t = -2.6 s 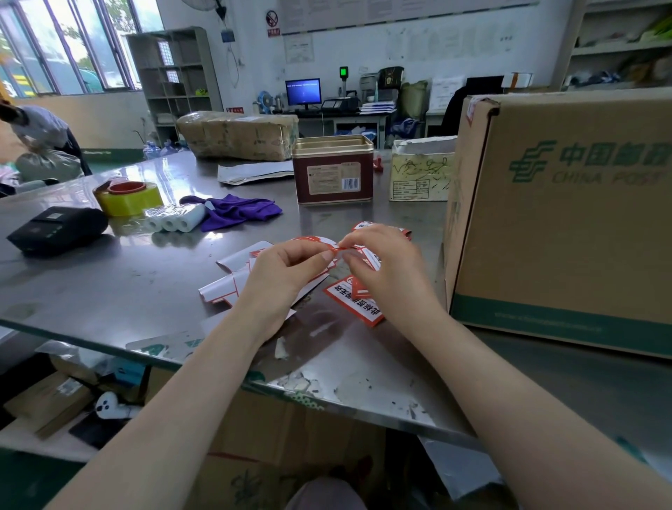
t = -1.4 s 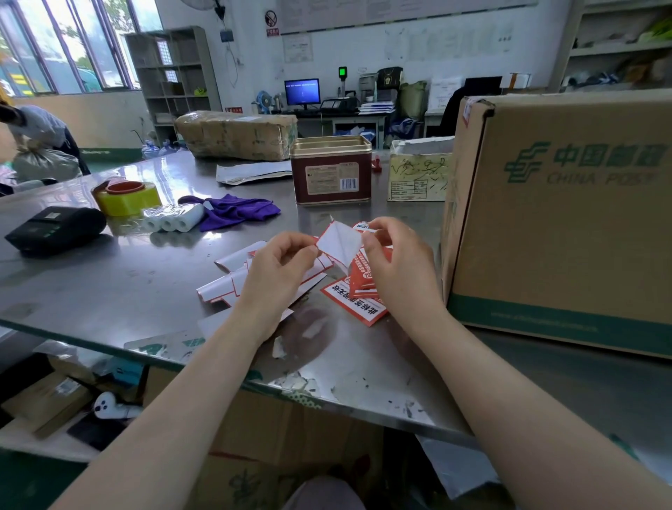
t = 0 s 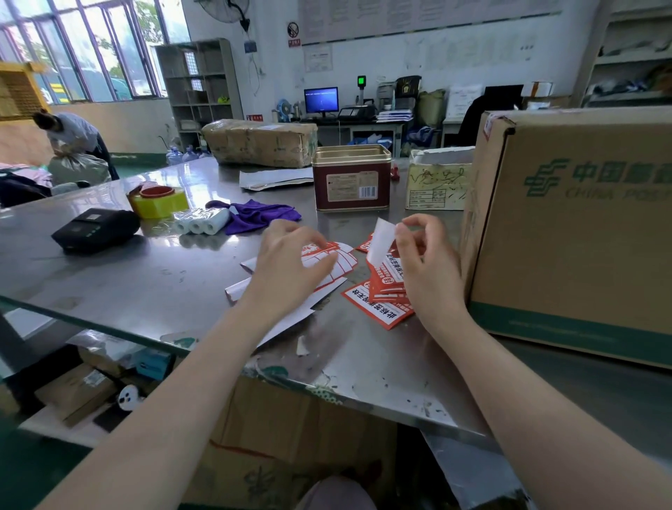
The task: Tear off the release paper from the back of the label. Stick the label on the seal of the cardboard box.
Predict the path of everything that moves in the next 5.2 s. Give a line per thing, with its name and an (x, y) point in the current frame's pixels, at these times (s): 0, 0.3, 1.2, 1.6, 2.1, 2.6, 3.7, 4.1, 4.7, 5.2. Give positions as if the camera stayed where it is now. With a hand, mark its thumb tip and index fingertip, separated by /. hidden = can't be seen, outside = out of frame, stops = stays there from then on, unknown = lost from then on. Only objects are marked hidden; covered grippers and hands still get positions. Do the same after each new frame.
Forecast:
red and white seal label: (381, 242) (377, 238) (343, 229) (384, 122) (629, 11) outside outside outside outside outside
white release paper: (323, 269) (298, 271) stops
left hand: (333, 250)/(326, 243) (387, 269)/(368, 249) (305, 212)/(322, 224) (337, 108)/(355, 145) (555, 0)/(539, 35) outside/(655, 44) (657, 88)/(659, 107) outside outside outside
right hand: (401, 223)/(401, 221) (390, 223)/(389, 221) (378, 217)/(373, 226) (428, 77)/(426, 95) outside outside outside outside outside outside

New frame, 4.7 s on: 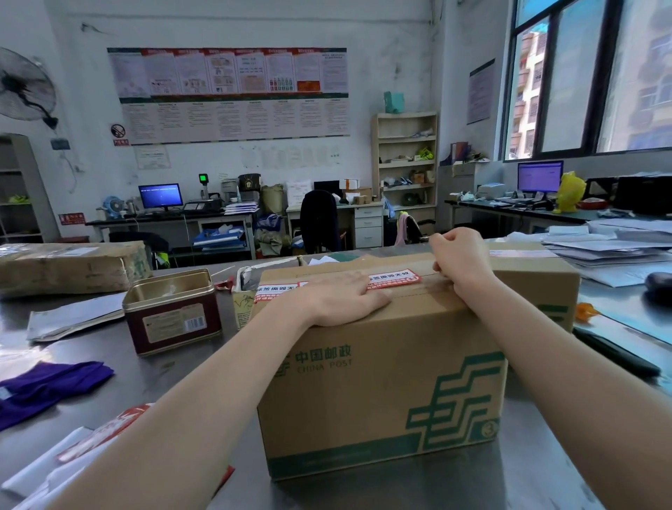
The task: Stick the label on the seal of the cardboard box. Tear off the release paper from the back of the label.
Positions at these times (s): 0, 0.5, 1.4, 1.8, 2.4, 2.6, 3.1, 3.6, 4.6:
red and white seal label: (391, 279) (387, 279) (380, 281) (373, 283) (373, 283) (373, 283) (373, 283) hidden hidden
red and white seal label: (208, 425) (208, 425) (208, 425) (208, 425) (208, 425) (208, 425) (208, 417) (210, 420) (201, 414)
left hand: (391, 290)/(373, 273) (468, 286)/(448, 285) (366, 283)/(340, 309) (342, 283)/(312, 313) (144, 357)/(162, 349) (142, 407)/(161, 397) (167, 446)/(188, 418) (171, 430)/(177, 406) (168, 429)/(176, 409)
right hand: (440, 239)/(438, 258) (441, 237)/(439, 257) (410, 274)/(422, 297) (389, 279)/(403, 301) (175, 360)/(184, 362) (193, 416)/(197, 418) (195, 433)/(226, 415) (200, 438)/(233, 410) (201, 434)/(224, 411)

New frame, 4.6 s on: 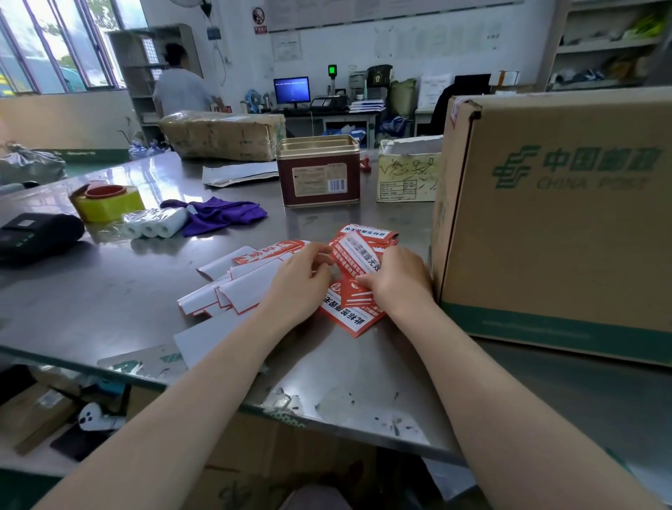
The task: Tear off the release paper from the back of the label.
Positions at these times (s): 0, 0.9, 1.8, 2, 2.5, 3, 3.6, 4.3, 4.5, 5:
red and white seal label: (355, 254) (350, 238) (335, 260) (335, 260) (334, 260) (339, 245) (345, 238) (331, 235) (328, 231) (323, 248)
white release paper: hidden hidden hidden hidden hidden (319, 261) (277, 249) (227, 301) stops
left hand: (326, 259)/(331, 244) (318, 234)/(320, 240) (325, 249)/(341, 250) (325, 249)/(341, 250) (326, 248)/(345, 251) (310, 238)/(325, 242) (229, 252)/(219, 254) (344, 249)/(320, 234) (336, 246)/(319, 237) (307, 244)/(300, 237)
right hand: (355, 273)/(375, 261) (382, 220)/(385, 205) (341, 242)/(330, 240) (342, 241)/(331, 240) (337, 241)/(331, 241) (362, 230)/(359, 241) (386, 225)/(379, 237) (351, 217)/(354, 231) (340, 221)/(342, 233) (338, 228)/(340, 232)

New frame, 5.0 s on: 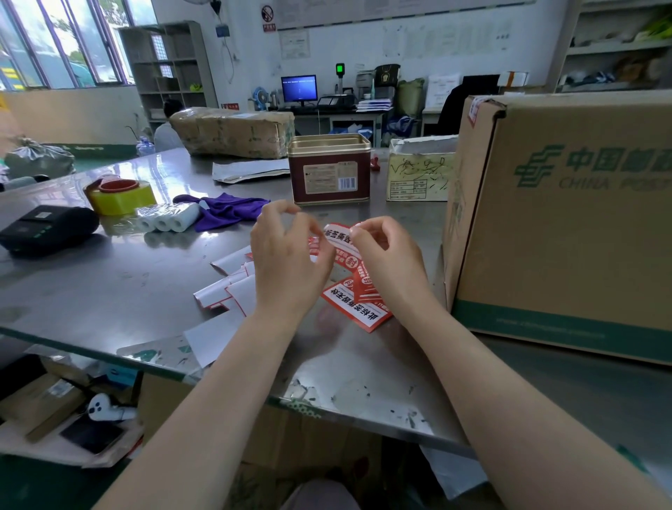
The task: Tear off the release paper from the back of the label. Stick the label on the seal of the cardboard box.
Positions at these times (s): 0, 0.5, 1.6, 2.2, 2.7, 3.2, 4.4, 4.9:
red and white seal label: (338, 244) (342, 232) (326, 148) outside outside outside outside outside
left hand: (321, 240)/(315, 233) (308, 221)/(305, 225) (289, 150)/(287, 159) (506, 23)/(486, 40) outside outside outside outside
right hand: (354, 225)/(355, 229) (365, 222)/(367, 224) (353, 109)/(361, 147) outside outside outside outside outside

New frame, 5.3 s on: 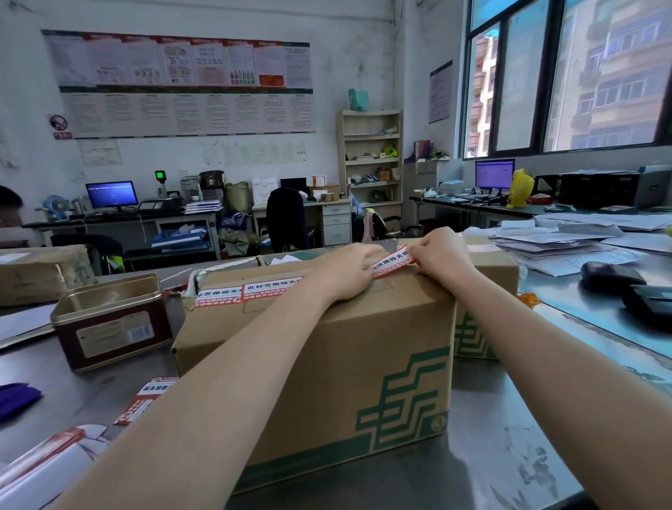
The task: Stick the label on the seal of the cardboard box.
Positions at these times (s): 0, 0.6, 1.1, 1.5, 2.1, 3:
left hand: (371, 267)/(381, 251) (401, 279)/(398, 264) (403, 280)/(401, 265) (402, 278)/(406, 266) (397, 273)/(391, 263) (373, 270)/(372, 287)
right hand: (413, 247)/(413, 261) (413, 257)/(421, 274) (414, 262)/(421, 277) (418, 266)/(426, 285) (414, 243)/(409, 261) (415, 263)/(415, 276)

